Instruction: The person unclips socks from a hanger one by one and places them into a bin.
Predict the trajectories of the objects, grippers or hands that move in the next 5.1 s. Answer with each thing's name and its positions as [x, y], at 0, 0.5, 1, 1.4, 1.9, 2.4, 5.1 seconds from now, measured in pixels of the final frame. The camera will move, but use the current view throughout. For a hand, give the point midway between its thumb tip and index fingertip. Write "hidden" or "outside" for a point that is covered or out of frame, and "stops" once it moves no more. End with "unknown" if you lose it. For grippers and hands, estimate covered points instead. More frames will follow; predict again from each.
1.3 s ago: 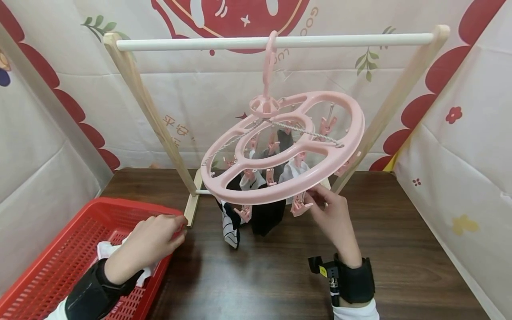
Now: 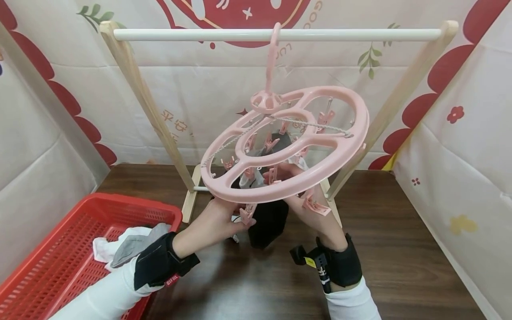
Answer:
black sock: [268, 222] [260, 228] [251, 235] [244, 237] [225, 242] [190, 227] hidden
left hand: [261, 211] [258, 215] [255, 221] [246, 229] [227, 233] [193, 217] unknown
right hand: [278, 178] [284, 177] [293, 178] [298, 177] [284, 207] [279, 215] [222, 195]

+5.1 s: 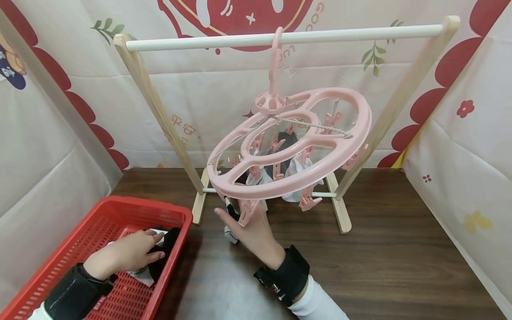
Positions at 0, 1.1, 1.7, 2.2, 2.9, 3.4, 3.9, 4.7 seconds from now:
pink round clip hanger: [289, 142] [289, 146] [293, 147] [294, 143] [294, 140] [292, 138] [295, 136] [293, 131]
black and white striped sock: [231, 227] [230, 242] [254, 254] [249, 253] [248, 251] [234, 241] [203, 221] [153, 225]
right hand: [229, 196] [229, 206] [257, 212] [274, 220] [290, 214] [303, 201] [319, 193] [341, 182]

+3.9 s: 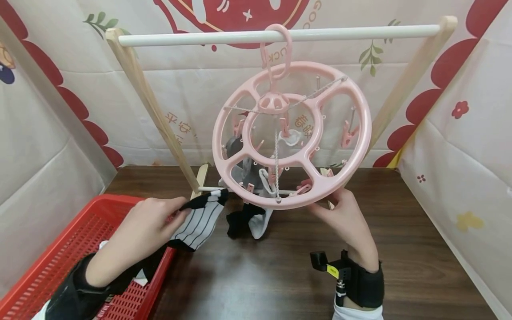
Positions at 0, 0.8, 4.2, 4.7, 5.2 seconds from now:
pink round clip hanger: [291, 135] [290, 130] [292, 142] [289, 149] [280, 144]
black and white striped sock: [198, 220] [147, 224] hidden hidden hidden
black sock: [241, 220] [241, 220] [241, 220] [240, 254] [259, 255]
left hand: [196, 214] [149, 206] unknown
right hand: [315, 193] [337, 182] [245, 207] [236, 226] [256, 222]

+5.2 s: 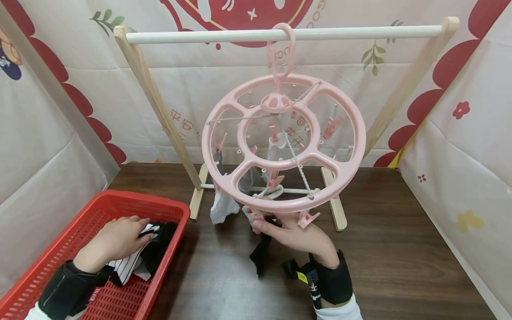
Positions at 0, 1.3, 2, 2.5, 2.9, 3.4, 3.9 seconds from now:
black sock: [262, 251] [278, 257] [276, 246] [270, 247] [264, 247] [254, 252] [222, 234]
right hand: [259, 218] [281, 220] [283, 217] [289, 210] [297, 206] [299, 202] [292, 206]

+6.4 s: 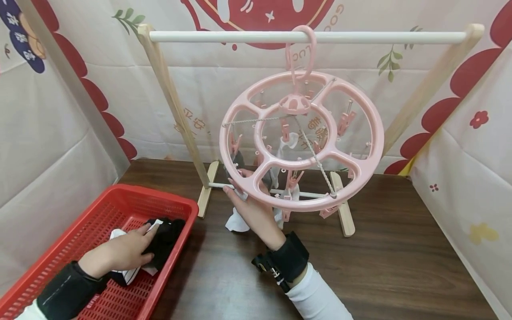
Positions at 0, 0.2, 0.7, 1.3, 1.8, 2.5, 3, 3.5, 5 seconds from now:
pink round clip hanger: [301, 141] [300, 142] [294, 144] [297, 146] [297, 144] [299, 137] [297, 132] [286, 136] [284, 136]
black sock: [164, 234] [137, 255] stops
white sock: [238, 219] [236, 218] [230, 227] [241, 237] [241, 246] [231, 235] [210, 227] [193, 216] hidden
left hand: [166, 239] [174, 228] [212, 218] [240, 229] [242, 234] [230, 227] [213, 213] [189, 199] unknown
right hand: [238, 180] [232, 186] [232, 193] [240, 203] [257, 208] [288, 210] [313, 203] [330, 200] [327, 202]

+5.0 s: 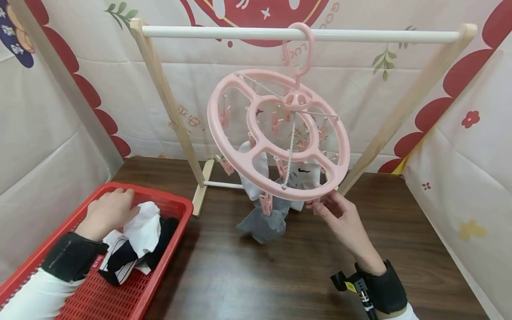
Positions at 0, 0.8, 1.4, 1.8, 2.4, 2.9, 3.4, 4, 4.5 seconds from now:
gray sock: [262, 225] [262, 225] [261, 230] [265, 237] [267, 241] [270, 245] [262, 237] [228, 217] [191, 201]
right hand: [322, 200] [316, 203] [317, 205] [314, 206] [282, 211] [272, 201] [283, 197] [295, 192] [301, 186]

